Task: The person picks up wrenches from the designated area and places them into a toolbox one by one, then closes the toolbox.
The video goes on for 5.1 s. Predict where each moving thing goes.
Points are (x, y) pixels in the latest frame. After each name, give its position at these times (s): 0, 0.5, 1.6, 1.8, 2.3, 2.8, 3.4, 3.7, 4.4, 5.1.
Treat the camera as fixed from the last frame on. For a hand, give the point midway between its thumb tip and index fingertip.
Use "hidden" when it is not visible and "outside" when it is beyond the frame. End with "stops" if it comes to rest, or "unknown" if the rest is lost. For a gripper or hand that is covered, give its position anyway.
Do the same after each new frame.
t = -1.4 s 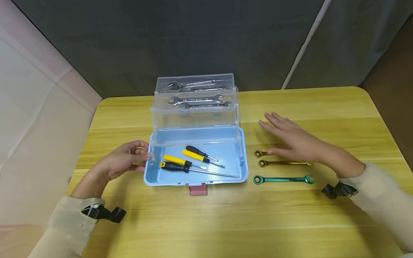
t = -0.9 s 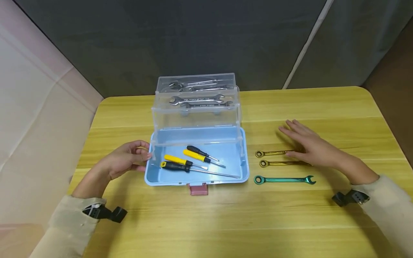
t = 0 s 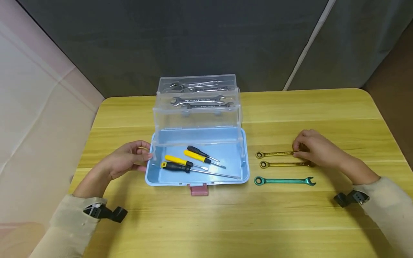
small gold ratchet wrench: (280, 153) (282, 151) (285, 149) (285, 145) (280, 133) (260, 126) (231, 122) (222, 121) (209, 118) (200, 119)
right hand: (284, 153) (287, 151) (285, 146) (286, 143) (284, 134) (264, 127) (233, 122) (221, 120) (213, 119) (212, 123)

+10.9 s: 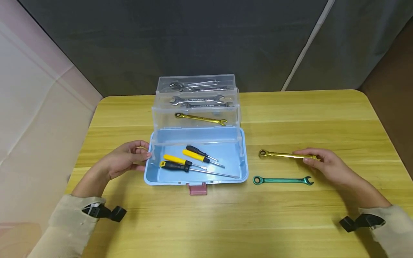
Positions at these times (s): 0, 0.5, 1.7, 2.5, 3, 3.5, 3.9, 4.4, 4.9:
larger gold ratchet wrench: (290, 156) (289, 143) (239, 125) (210, 127) (199, 124) (194, 123) stops
right hand: (288, 155) (288, 144) (237, 125) (206, 127) (204, 123) (204, 124) (205, 127) (205, 127) (205, 132)

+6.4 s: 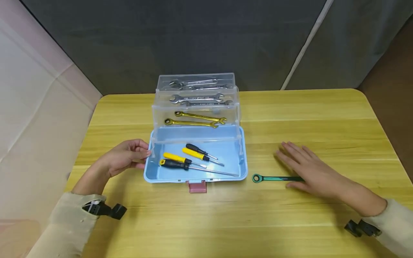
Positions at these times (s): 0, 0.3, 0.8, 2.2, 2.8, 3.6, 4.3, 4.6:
green ratchet wrench: (282, 178) (282, 178) (282, 175) (285, 164) (289, 152) (273, 128) (238, 126) (228, 126)
right hand: (271, 168) (277, 167) (283, 175) (288, 163) (294, 154) (278, 130) (242, 126) (232, 125)

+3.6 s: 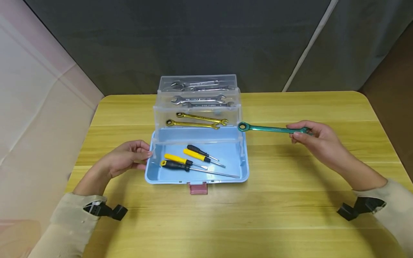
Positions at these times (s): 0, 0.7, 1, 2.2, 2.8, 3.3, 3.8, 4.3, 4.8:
green ratchet wrench: (275, 130) (239, 127) (230, 128) (215, 127) (204, 131) stops
left hand: (145, 153) (144, 154) (145, 154) (144, 153) (145, 153) (144, 154) (144, 154) (142, 141) (142, 112)
right hand: (280, 132) (243, 127) (234, 126) (225, 123) (217, 130) (219, 134) (219, 132) (235, 107) (237, 106)

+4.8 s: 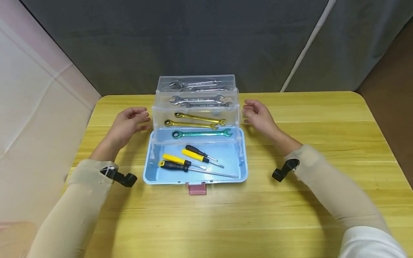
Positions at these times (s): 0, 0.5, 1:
left hand: (141, 112) (151, 119) (151, 119)
right hand: (236, 106) (228, 112) (227, 112)

